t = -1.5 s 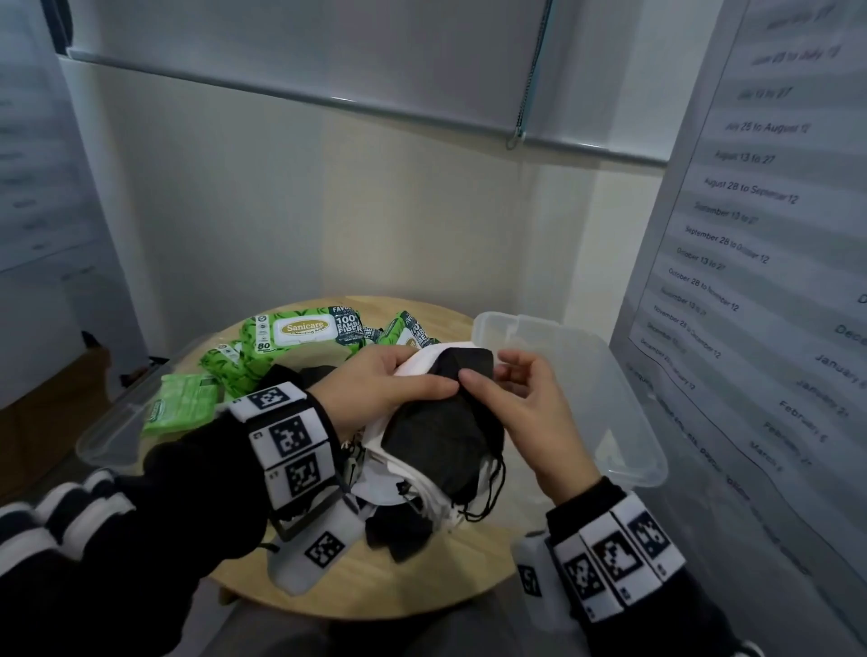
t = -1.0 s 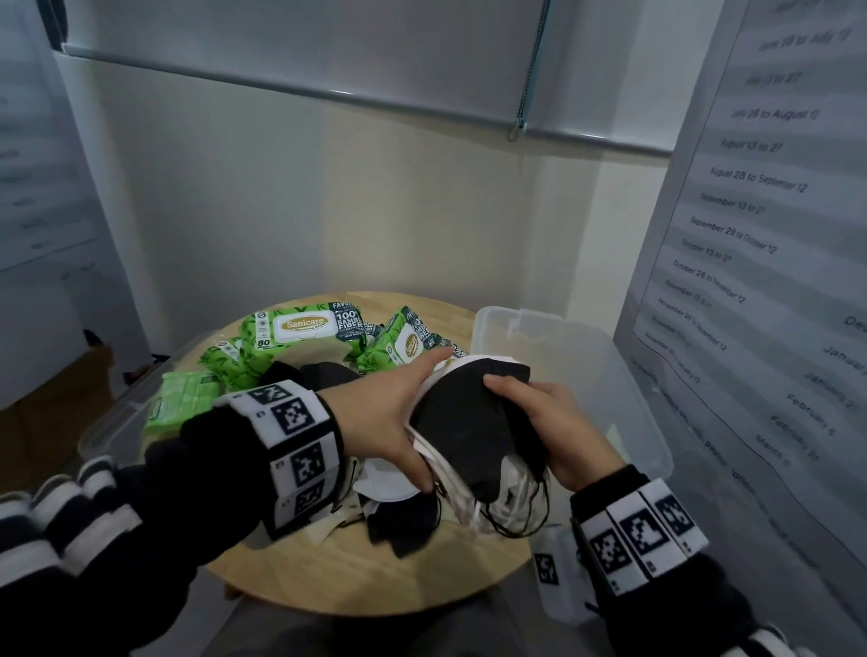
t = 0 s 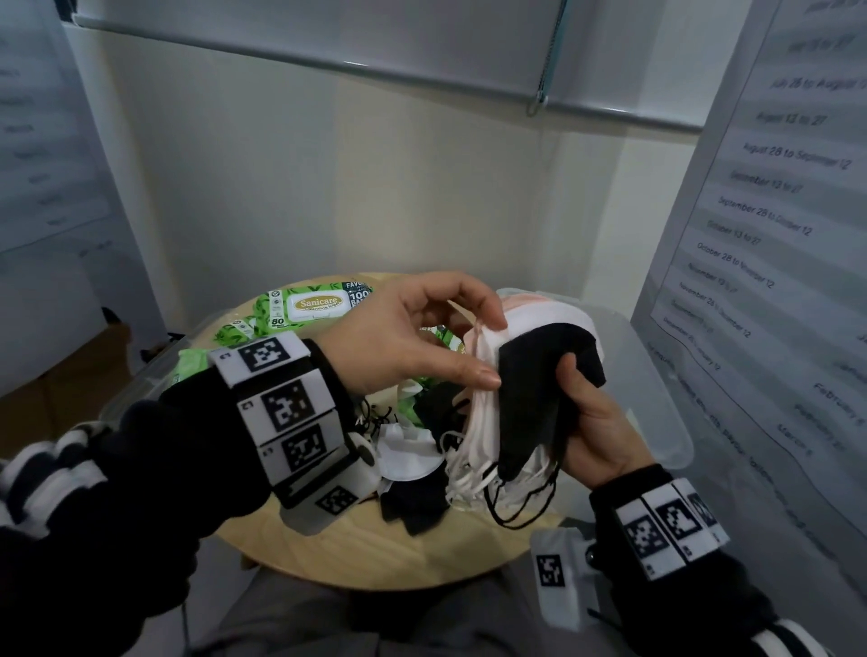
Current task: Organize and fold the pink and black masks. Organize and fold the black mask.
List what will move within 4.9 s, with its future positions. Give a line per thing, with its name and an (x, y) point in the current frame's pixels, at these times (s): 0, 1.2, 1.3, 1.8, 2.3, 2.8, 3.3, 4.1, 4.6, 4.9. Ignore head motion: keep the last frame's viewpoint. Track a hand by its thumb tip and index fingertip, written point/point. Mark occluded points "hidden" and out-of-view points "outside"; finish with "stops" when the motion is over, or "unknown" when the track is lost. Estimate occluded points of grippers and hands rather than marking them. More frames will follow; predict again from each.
stack of black, white and pink masks: (526, 400) (518, 379) (517, 384) (505, 399) (503, 396) (487, 444) (460, 471) (542, 390) (558, 390) (559, 386)
black face mask: (439, 406) (439, 406) (439, 406) (439, 406) (439, 406) (439, 406) (439, 406) (461, 417) (453, 430) (430, 386)
left hand: (500, 386)/(507, 327) (484, 334)/(474, 318) (494, 334)/(489, 314) (481, 336)/(497, 337) (480, 321)/(504, 329) (490, 409)/(478, 392) (458, 421)/(459, 427) (469, 376)/(465, 379) (463, 404)/(455, 400) (449, 351)/(442, 360)
right hand: (584, 372)/(516, 348) (552, 338)/(501, 323) (547, 340)/(498, 326) (521, 354)/(486, 334) (508, 358)/(484, 333) (474, 416)/(463, 392) (446, 438)/(436, 420) (556, 369)/(535, 355) (576, 362)/(548, 350) (579, 362)/(552, 345)

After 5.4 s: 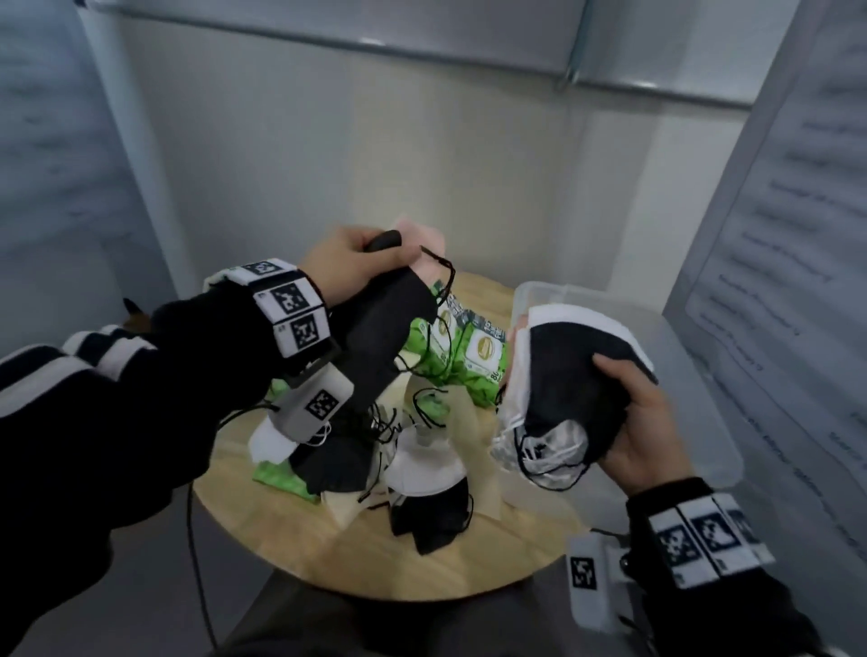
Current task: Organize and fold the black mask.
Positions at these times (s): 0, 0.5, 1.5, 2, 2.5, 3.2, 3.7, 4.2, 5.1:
stack of black, white and pink masks: (565, 389) (499, 387) (514, 378) (523, 388) (539, 390) (521, 377) (520, 393) (490, 414) (498, 403)
pink face mask: (423, 251) (479, 283) (467, 267) (505, 335) (495, 348) (492, 339) (400, 312) (486, 362) hidden
black face mask: (383, 322) (425, 356) (403, 342) (435, 395) (380, 291) (410, 387) (330, 349) (363, 433) (364, 437)
left hand: (419, 249)/(409, 261) (477, 301)/(483, 294) (455, 281)/(447, 273) (491, 353)/(511, 333) (387, 161)/(356, 243) (477, 331)/(467, 310) (388, 277)/(385, 254) (482, 357)/(471, 351) (446, 433)/(467, 356)
right hand: (586, 356)/(566, 341) (493, 332)/(465, 324) (506, 333)/(480, 315) (532, 322)/(496, 320) (548, 335)/(532, 320) (523, 314)/(511, 302) (514, 392)/(516, 341) (473, 429)/(492, 386) (487, 381)/(496, 326)

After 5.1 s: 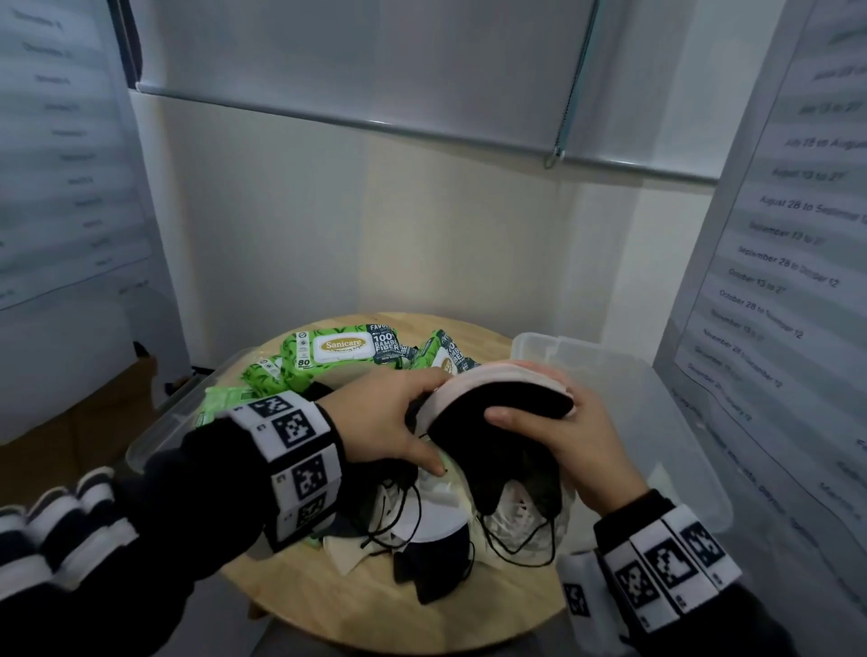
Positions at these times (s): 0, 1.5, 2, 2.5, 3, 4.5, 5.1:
stack of black, white and pink masks: (501, 444) (471, 432) (455, 484) (452, 451) (498, 397) (507, 429) (510, 428)
black face mask: (379, 474) (377, 412) (395, 423) (427, 441) (495, 389) hidden hidden
black face mask: hidden hidden hidden hidden (370, 412) (334, 419) (327, 326)
beige face mask: hidden hidden hidden hidden (354, 373) hidden (307, 370)
left hand: (453, 472)/(472, 401) (373, 439)/(377, 370) (411, 406)/(433, 393) (449, 397)/(436, 390) (358, 419)/(360, 406) (333, 446)/(316, 437) (325, 346)/(317, 326)
right hand: (491, 423)/(498, 373) (471, 423)/(467, 400) (435, 431)/(424, 407) (490, 361)/(426, 382) (506, 374)/(498, 356) (515, 395)/(502, 388) (517, 394)/(505, 385)

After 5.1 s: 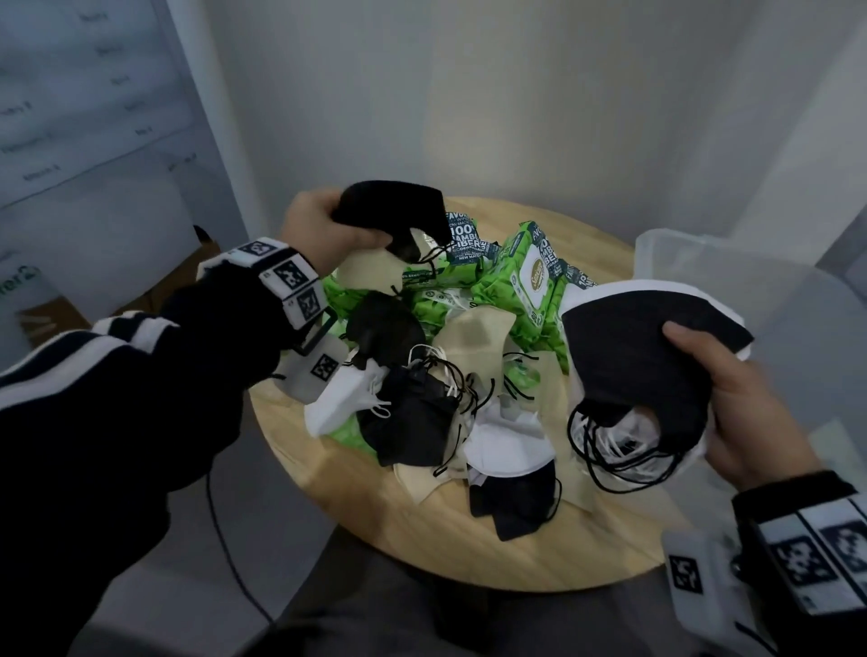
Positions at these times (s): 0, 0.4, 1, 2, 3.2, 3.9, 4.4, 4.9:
stack of black, white and pink masks: (645, 368) (645, 368) (648, 366) (638, 390) (683, 393) (706, 370) (701, 373) (688, 405)
black face mask: (394, 213) (447, 437) (470, 228) (667, 263) (664, 248) (718, 262) (576, 268) (673, 364)
beige face mask: (370, 271) (385, 274) (409, 279) (530, 346) (597, 351) (674, 322) (645, 305) (551, 414)
left hand: (392, 241)/(382, 213) (415, 436)/(444, 391) (450, 238)/(438, 228) (626, 304)/(597, 217) (662, 246)/(655, 230) (812, 328)/(780, 298) (648, 241)/(601, 212) (711, 292)/(691, 270)
right hand: (666, 324)/(641, 307) (664, 325)/(640, 309) (669, 324)/(644, 309) (703, 287)/(620, 266) (701, 340)/(643, 297) (752, 303)/(676, 256) (694, 321)/(670, 258) (672, 350)/(651, 281)

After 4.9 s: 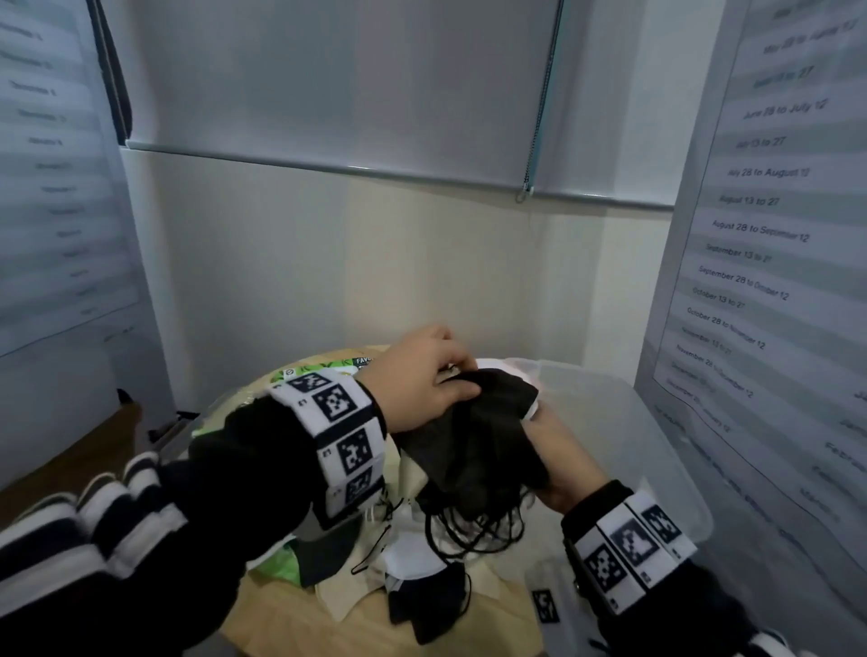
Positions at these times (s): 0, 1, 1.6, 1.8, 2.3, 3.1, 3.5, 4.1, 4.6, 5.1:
stack of black, white and pink masks: (485, 454) (502, 431) (510, 426) (517, 426) (495, 431) (507, 430) (514, 430) (510, 425) (519, 428) (502, 436)
black face mask: (474, 431) (489, 408) (497, 409) (507, 407) (485, 418) (491, 414) (490, 406) (464, 398) (433, 338) (449, 371)
beige face mask: (410, 474) (450, 428) (435, 392) (411, 345) (444, 356) (431, 342) (417, 334) (407, 336) (351, 342) (387, 400)
left hand: (480, 387)/(473, 377) (479, 433)/(433, 394) (461, 405)/(438, 392) (404, 330)/(385, 329) (487, 387)/(510, 355) (468, 368)/(462, 358) (462, 369)/(442, 358) (466, 352)/(465, 354) (424, 311)/(419, 291) (431, 355)/(421, 330)
right hand: (460, 419)/(461, 386) (518, 401)/(484, 382) (512, 399)/(493, 384) (530, 404)/(501, 381) (503, 400)/(479, 372) (511, 385)/(485, 370) (516, 385)/(487, 372) (516, 382)/(493, 370) (522, 389)/(506, 377) (511, 379)/(487, 368)

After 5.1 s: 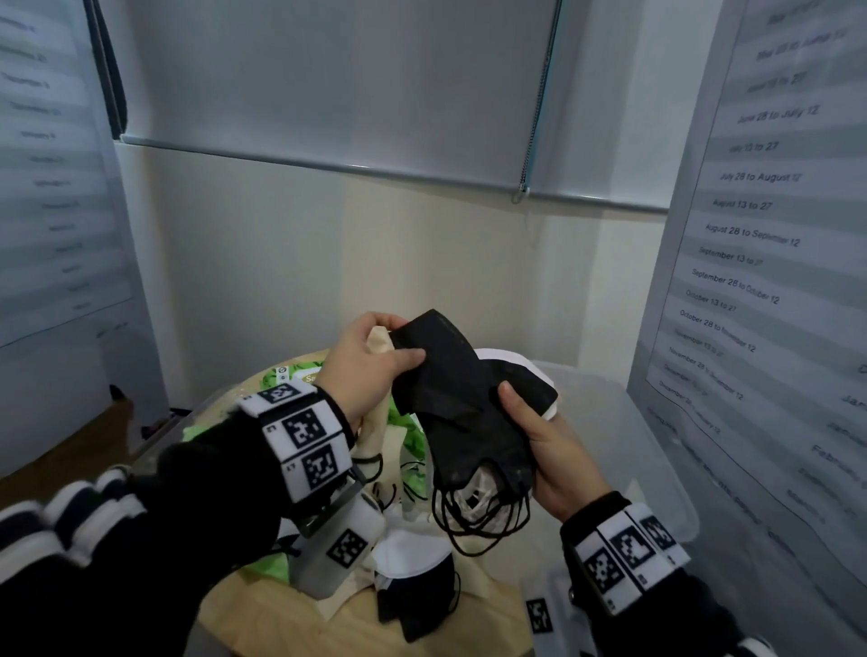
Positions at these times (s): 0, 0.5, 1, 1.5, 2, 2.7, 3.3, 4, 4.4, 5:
stack of black, white and pink masks: (490, 436) (488, 441) (482, 442) (470, 446) (463, 444) (457, 464) (448, 445) (463, 434) (464, 436) (484, 426)
black face mask: (439, 371) (445, 406) (412, 422) (462, 424) (459, 427) (453, 446) hidden hidden hidden hidden
beige face mask: (377, 400) (382, 439) (402, 372) (425, 368) (412, 370) (381, 379) hidden hidden hidden hidden
left hand: (422, 354)/(411, 329) (423, 381)/(421, 321) (430, 390)/(434, 376) (470, 387)/(458, 382) (453, 389)/(436, 375) (420, 413)/(417, 384) (450, 426)/(448, 368) (453, 411)/(451, 360) (459, 415)/(458, 353) (484, 410)/(465, 334)
right hand: (499, 379)/(477, 368) (476, 417)/(472, 384) (460, 423)/(459, 389) (465, 409)/(460, 386) (459, 421)/(455, 391) (460, 437)/(454, 414) (508, 409)/(455, 392) (503, 417)/(464, 383) (493, 397)/(463, 376) (487, 406)/(473, 378)

